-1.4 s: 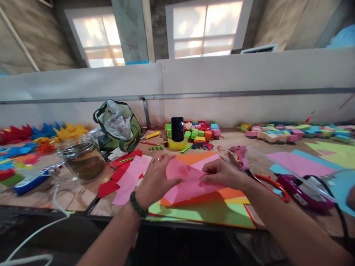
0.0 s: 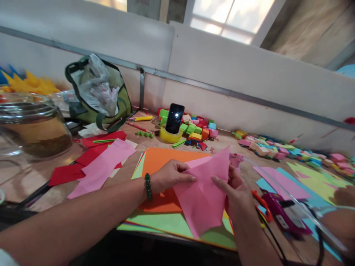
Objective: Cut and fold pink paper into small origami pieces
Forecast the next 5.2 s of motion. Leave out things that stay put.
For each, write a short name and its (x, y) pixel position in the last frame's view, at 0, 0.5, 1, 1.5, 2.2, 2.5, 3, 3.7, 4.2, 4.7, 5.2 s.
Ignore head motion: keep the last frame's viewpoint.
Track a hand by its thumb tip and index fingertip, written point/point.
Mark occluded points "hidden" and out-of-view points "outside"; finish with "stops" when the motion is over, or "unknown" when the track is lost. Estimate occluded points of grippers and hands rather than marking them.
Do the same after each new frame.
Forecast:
pink paper sheet with slanted edge: (204, 192) (205, 192) (205, 192) (204, 192) (197, 184) (194, 187) (193, 194) (191, 192) (186, 194) (188, 193) (185, 198)
left hand: (201, 180)/(195, 181) (202, 177)/(191, 185) (202, 177)/(195, 186) (202, 178)/(192, 189) (194, 167)/(172, 170) (193, 168)/(170, 171) (190, 172)/(167, 172) (190, 172)/(167, 171) (191, 174)/(174, 177) (190, 175)/(170, 176) (188, 179)/(174, 182)
right hand: (213, 175)/(219, 160) (214, 175)/(222, 160) (214, 175)/(223, 160) (221, 171)/(229, 159) (239, 154)/(251, 139) (250, 159)/(265, 141) (258, 161)/(270, 145) (259, 165)/(271, 148) (256, 166)/(272, 151) (265, 178)/(292, 161) (268, 171)/(276, 157)

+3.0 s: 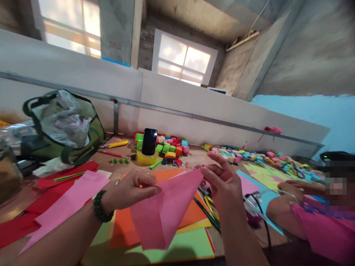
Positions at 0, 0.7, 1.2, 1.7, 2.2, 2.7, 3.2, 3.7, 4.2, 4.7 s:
pink paper sheet with slanted edge: (164, 208) (162, 207) (159, 211) (160, 209) (159, 215) (151, 228) (179, 176) (174, 176) (177, 190) (160, 203)
left hand: (161, 189)/(140, 194) (160, 189)/(140, 193) (161, 191)/(148, 197) (161, 192)/(144, 197) (160, 196)/(149, 202) (159, 202)/(149, 209) (134, 155)/(148, 143) (184, 207)/(181, 199) (176, 216)/(173, 224) (134, 206)/(136, 190)
right hand: (203, 169)/(211, 155) (205, 171)/(213, 158) (205, 173)/(214, 160) (209, 180)/(223, 164) (212, 174)/(217, 163) (178, 196)/(175, 180) (192, 181)/(195, 167) (186, 190)/(193, 178) (186, 199)/(194, 186) (168, 203)/(174, 186)

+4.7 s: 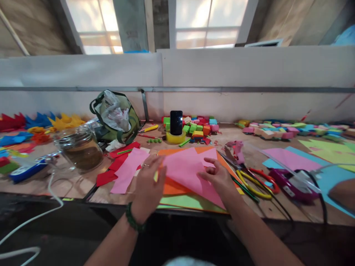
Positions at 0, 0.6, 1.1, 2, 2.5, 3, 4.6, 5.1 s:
pink paper sheet with slanted edge: (191, 171) (184, 175) (184, 174) (185, 175) (185, 176) (184, 177) (184, 177) (194, 193)
left hand: (170, 168)/(171, 159) (182, 200)/(177, 186) (183, 205)/(177, 186) (188, 207)/(175, 180) (180, 204)/(170, 182) (180, 208)/(176, 185) (168, 174)/(152, 152) (170, 177)/(173, 172)
right hand: (199, 171)/(204, 159) (197, 176)/(195, 161) (194, 198)/(193, 204) (213, 204)/(198, 206) (226, 206)/(210, 212) (206, 206)/(198, 207) (197, 185)/(197, 164) (208, 172)/(206, 173)

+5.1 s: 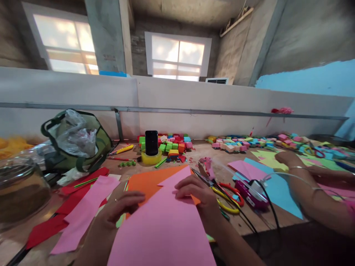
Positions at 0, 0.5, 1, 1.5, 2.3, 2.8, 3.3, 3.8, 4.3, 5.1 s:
pink paper sheet with slanted edge: (164, 228) (154, 220) (157, 210) (155, 202) (154, 203) (155, 204) (154, 205) (154, 202) (155, 204) (156, 204)
left hand: (138, 211)/(143, 202) (129, 225)/(146, 217) (127, 234)/(142, 232) (138, 210)/(131, 220) (136, 215)/(133, 210) (137, 215)/(134, 205) (136, 216)/(134, 205) (142, 224)/(153, 216) (127, 236)/(143, 222) (117, 246)/(136, 228)
right hand: (177, 198)/(175, 200) (174, 219)/(164, 221) (179, 219)/(169, 217) (171, 204)/(172, 198) (170, 204)/(171, 190) (171, 205)/(171, 189) (171, 206)/(171, 194) (169, 205)/(165, 204) (178, 215)/(169, 221) (184, 218)/(175, 223)

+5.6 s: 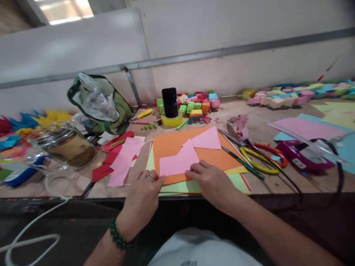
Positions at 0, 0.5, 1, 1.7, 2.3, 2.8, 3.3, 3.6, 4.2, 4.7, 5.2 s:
pink paper sheet with slanted edge: (181, 161) (186, 160) (190, 161) (202, 167) (202, 165) (201, 166) (201, 166) (200, 166) (200, 165) (209, 168) (205, 166)
green craft knife: (244, 164) (242, 161) (260, 161) (248, 183) (239, 172) (233, 164) (235, 178) (234, 180) (235, 181) (249, 186) (239, 184)
left hand: (153, 184)/(166, 178) (176, 167)/(176, 156) (189, 169)/(183, 161) (195, 162)/(195, 165) (199, 171)/(202, 154) (200, 178)/(198, 157) (199, 177)/(202, 160) (200, 178)/(204, 163) (201, 178)/(204, 164) (210, 177)/(208, 160) (207, 189)/(211, 172)
right hand: (199, 177)/(189, 176) (242, 164)/(246, 160) (279, 175)/(274, 174) (260, 191)/(254, 186) (256, 179)/(249, 175) (240, 168)/(236, 167) (240, 178)/(235, 178) (242, 181)/(236, 181) (244, 183)/(239, 182) (259, 189)/(251, 184) (249, 185)/(243, 184)

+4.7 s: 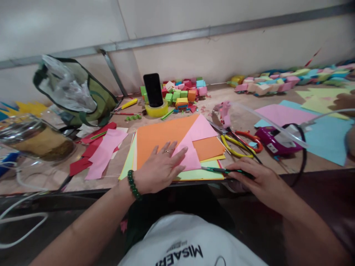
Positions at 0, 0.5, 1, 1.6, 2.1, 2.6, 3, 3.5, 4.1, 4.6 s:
green craft knife: (224, 171) (215, 169) (213, 169) (224, 171) (218, 174) (214, 172) (212, 173) (212, 172) (207, 173) (206, 175)
left hand: (186, 165)/(188, 149) (184, 176)/(190, 160) unknown
right hand: (232, 173)/(226, 170) (223, 170)/(218, 169) (222, 170)/(217, 170) (233, 174)/(227, 170) (229, 176)/(222, 172) (224, 175)/(217, 172) (222, 174)/(214, 173) (222, 173)/(216, 170) (217, 173)/(211, 173) (218, 175)/(213, 173)

